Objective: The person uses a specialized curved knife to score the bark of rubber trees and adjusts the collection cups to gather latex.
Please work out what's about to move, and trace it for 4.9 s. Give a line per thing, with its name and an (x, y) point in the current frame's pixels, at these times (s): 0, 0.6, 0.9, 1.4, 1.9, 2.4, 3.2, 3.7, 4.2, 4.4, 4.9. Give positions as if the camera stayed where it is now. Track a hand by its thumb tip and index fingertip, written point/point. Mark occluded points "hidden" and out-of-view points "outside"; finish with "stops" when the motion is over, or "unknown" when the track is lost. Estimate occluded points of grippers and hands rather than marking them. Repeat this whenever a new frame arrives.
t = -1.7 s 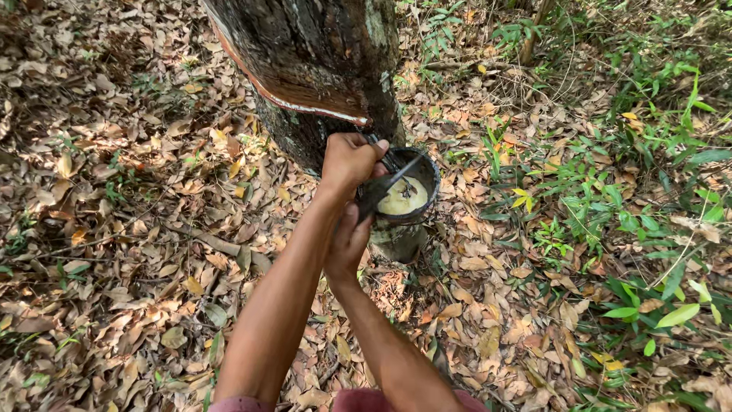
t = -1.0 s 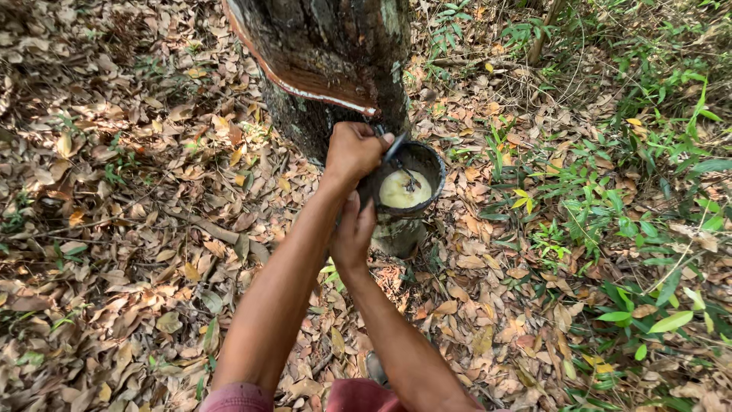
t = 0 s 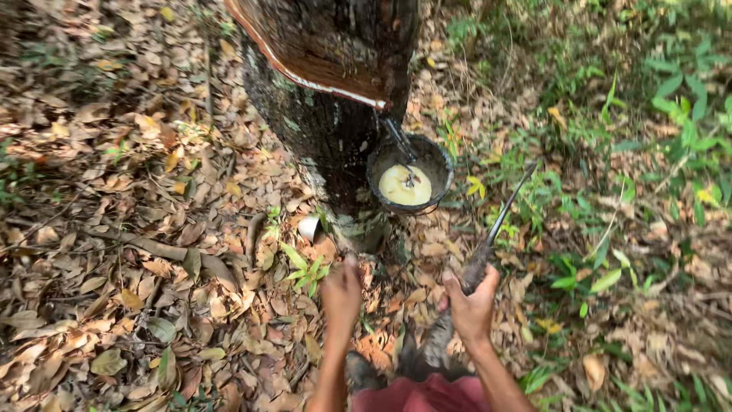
curved tapping knife with dark handle: (480, 256) (532, 259) (559, 222) (479, 114) (395, 72) (332, 54) outside hidden hidden hidden hidden
left hand: (351, 261)/(361, 278) (478, 273)/(476, 286) (520, 231)/(512, 223) (453, 148)/(442, 151) (386, 74)/(399, 91) (330, 35)/(336, 53) outside unknown
right hand: (449, 273)/(469, 263) (522, 270)/(525, 265) (556, 245)/(562, 231) (481, 121)/(476, 113) (403, 71)/(391, 67) (360, 45)/(337, 54) outside outside unknown

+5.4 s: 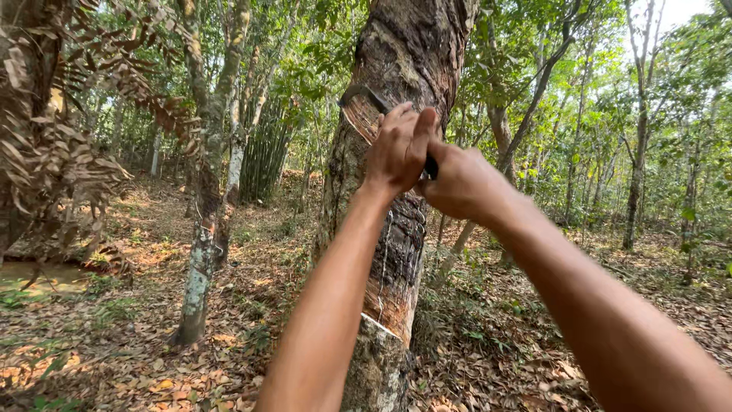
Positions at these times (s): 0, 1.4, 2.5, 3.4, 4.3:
curved tapping knife with dark handle: (405, 132) (428, 147) (491, 159) (512, 195) (494, 200)
left hand: (423, 120)/(429, 144) (440, 123)/(445, 160) (515, 128)/(491, 169) (536, 177)/(514, 199) (515, 180)/(480, 198)
right hand: (419, 178)/(423, 172) (463, 208)/(449, 189) (540, 220)/(521, 200) (573, 252)/(547, 241) (536, 252)/(509, 220)

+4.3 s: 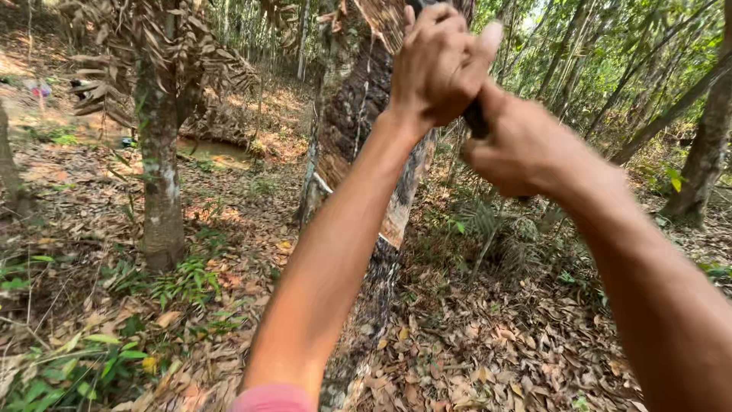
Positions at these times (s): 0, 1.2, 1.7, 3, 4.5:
curved tapping knife with dark handle: (452, 71) (495, 99) (512, 103) (517, 108) (485, 135)
left hand: (487, 40)/(460, 76) (554, 84)/(506, 108) (580, 101)/(518, 112) (407, 57)/(398, 43) (392, 151)/(387, 164)
right hand: (480, 144)/(471, 103) (534, 174)/(524, 137) (557, 181)/(540, 128) (510, 199)/(526, 138) (448, 202)/(450, 201)

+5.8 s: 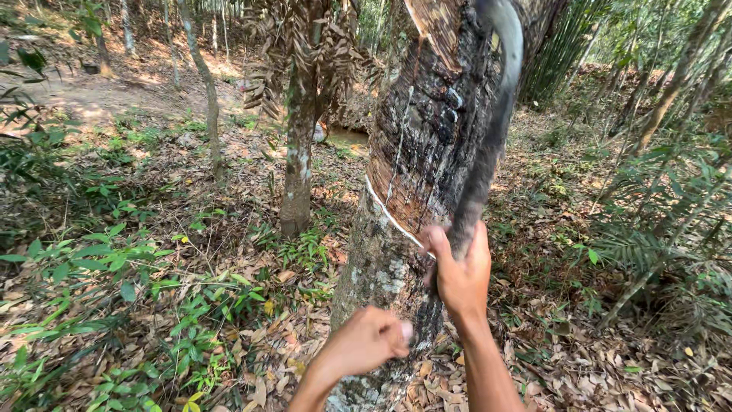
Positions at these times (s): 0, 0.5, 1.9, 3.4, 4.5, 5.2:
curved tapping knife with dark handle: (480, 172) (567, 384) hidden hidden hidden hidden
left hand: (404, 323)/(391, 348) outside unknown
right hand: (435, 228)/(443, 223) outside unknown

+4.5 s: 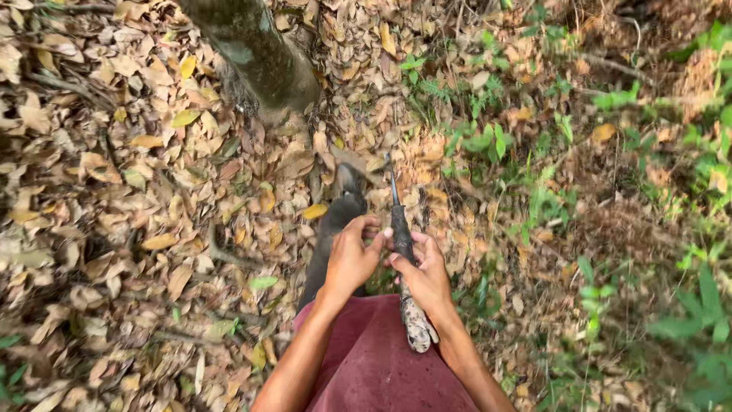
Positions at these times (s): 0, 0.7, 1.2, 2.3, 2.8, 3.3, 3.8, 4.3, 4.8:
curved tapping knife with dark handle: (401, 238) outside outside hidden hidden hidden hidden hidden hidden
left hand: (385, 233)/(374, 222) outside outside unknown
right hand: (393, 259)/(405, 235) outside outside unknown

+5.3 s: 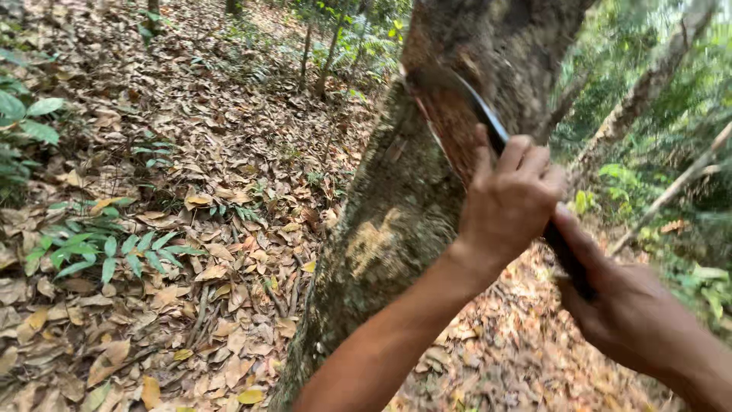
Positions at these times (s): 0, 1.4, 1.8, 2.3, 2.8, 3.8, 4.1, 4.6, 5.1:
curved tapping knife with dark handle: (523, 177) (564, 208) (589, 208) (528, 204) (558, 219) (547, 213) (575, 225) (567, 238) (554, 232)
left hand: (568, 183)/(562, 183) (618, 225)/(591, 216) (610, 204)/(605, 198) (544, 198)/(541, 196) (570, 191)/(572, 194) (554, 188)/(550, 197) (593, 205)/(589, 209) (614, 254)/(605, 241) (599, 248)/(590, 246)
right hand: (562, 302)/(574, 228) (635, 349)/(624, 245) (642, 352)/(655, 257) (563, 311)/(557, 244) (635, 357)/(611, 257) (608, 356)/(579, 265) (642, 378)/(627, 272) (618, 384)/(617, 288) (609, 359)/(602, 288)

